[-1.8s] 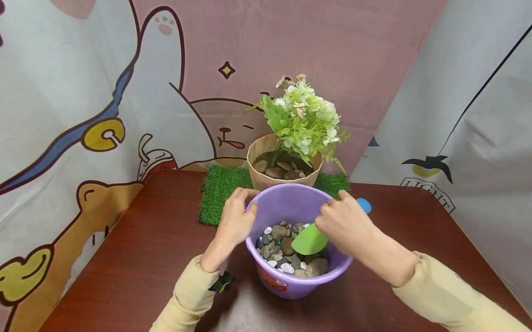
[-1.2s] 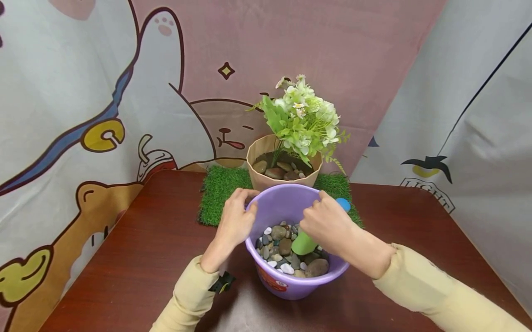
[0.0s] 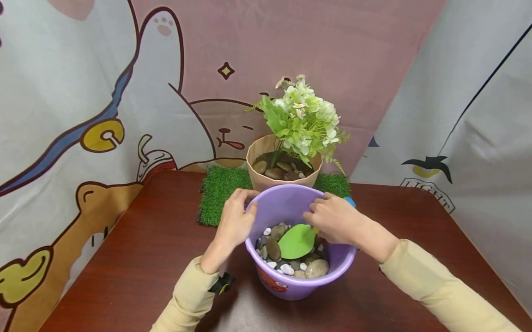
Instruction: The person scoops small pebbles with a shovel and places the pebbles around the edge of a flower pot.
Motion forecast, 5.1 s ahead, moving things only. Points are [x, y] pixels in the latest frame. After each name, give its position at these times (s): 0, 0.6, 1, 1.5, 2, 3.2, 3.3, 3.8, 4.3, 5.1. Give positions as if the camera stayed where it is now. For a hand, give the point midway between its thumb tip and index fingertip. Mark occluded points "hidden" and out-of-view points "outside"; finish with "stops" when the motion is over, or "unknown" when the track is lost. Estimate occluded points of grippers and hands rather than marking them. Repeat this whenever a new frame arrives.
green toy shovel with yellow and blue handle: [302, 239] [288, 238] [288, 237] [288, 235] [290, 234] [313, 202] [315, 198] [321, 180] [327, 171] [337, 162]
flat oval brown pebble: [274, 248] [262, 241] [262, 241] [261, 240] [263, 240] [286, 197] [288, 192] [296, 171] hidden hidden
right hand: [322, 227] [309, 231] [309, 230] [309, 231] [313, 229] [340, 203] [341, 199] [346, 183] [351, 174] [360, 167]

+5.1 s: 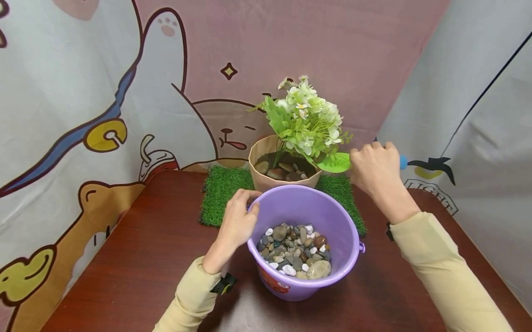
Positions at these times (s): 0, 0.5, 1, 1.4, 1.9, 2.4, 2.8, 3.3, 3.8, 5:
green toy shovel with yellow and blue handle: [339, 162] [344, 153] [339, 168] [334, 180] [314, 205] [304, 229] [295, 235] [284, 233] [286, 233] [290, 239]
right hand: [363, 168] [372, 161] [368, 175] [364, 188] [351, 204] [329, 217] [313, 225] [304, 232] [306, 227] [312, 230]

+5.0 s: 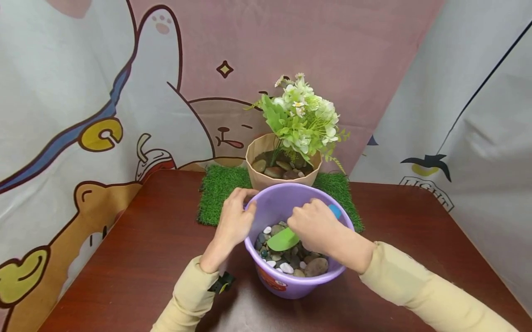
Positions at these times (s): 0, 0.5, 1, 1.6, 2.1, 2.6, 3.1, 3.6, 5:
green toy shovel with yellow and blue handle: [288, 238] [287, 233] [275, 238] [285, 242] [286, 243] [290, 237] [295, 223] [300, 210] [316, 157]
scoopful of small mixed pebbles: hidden hidden hidden [266, 256] [267, 254] [266, 251] [270, 230] [274, 215] hidden
right hand: [309, 228] [305, 225] [292, 229] [308, 234] [307, 234] [314, 228] [323, 216] [329, 208] [344, 158]

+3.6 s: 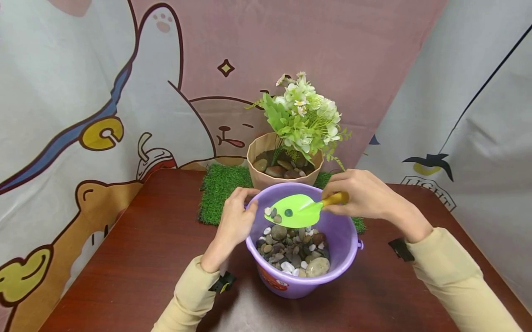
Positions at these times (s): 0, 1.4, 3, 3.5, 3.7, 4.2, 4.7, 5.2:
green toy shovel with yellow and blue handle: [302, 209] [317, 156] [326, 181] [312, 216] [311, 226] [300, 236] stops
right hand: [330, 207] [345, 158] [358, 191] [346, 217] [339, 220] [322, 226] stops

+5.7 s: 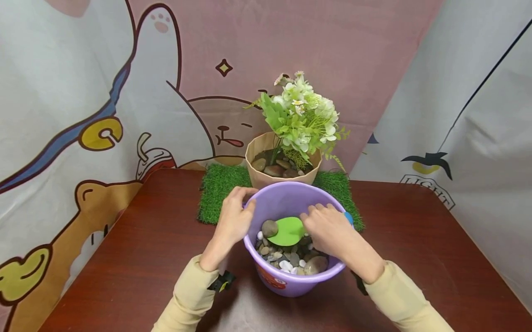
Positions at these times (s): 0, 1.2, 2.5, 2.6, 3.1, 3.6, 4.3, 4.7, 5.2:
green toy shovel with yellow and blue handle: [292, 231] [287, 234] [335, 191] [339, 185] [348, 170] [350, 164] [350, 151] [350, 152] [343, 172]
round gray-brown pebble: [269, 228] [260, 239] [307, 185] [310, 180] [320, 165] [321, 160] [314, 159] stops
right hand: [317, 227] [314, 231] [364, 194] [368, 189] [377, 173] [374, 163] [383, 149] [381, 155] [379, 174]

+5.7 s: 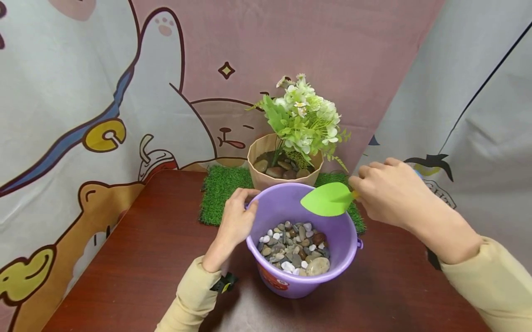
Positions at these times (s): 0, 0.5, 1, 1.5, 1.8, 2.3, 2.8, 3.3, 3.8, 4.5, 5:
green toy shovel with yellow and blue handle: [333, 198] [324, 226] [320, 237] [314, 242] [309, 239] [309, 238] [303, 240] [298, 242] [298, 240] [289, 244] [286, 243]
flat dark gray pebble: [292, 253] [292, 253] [292, 253] [292, 257] [289, 256] [288, 256] [279, 258] [273, 256] [272, 256] stops
right hand: [370, 194] [351, 212] [343, 221] [338, 226] [333, 225] [331, 225] [326, 229] [321, 230] [320, 229] [311, 233] [309, 232]

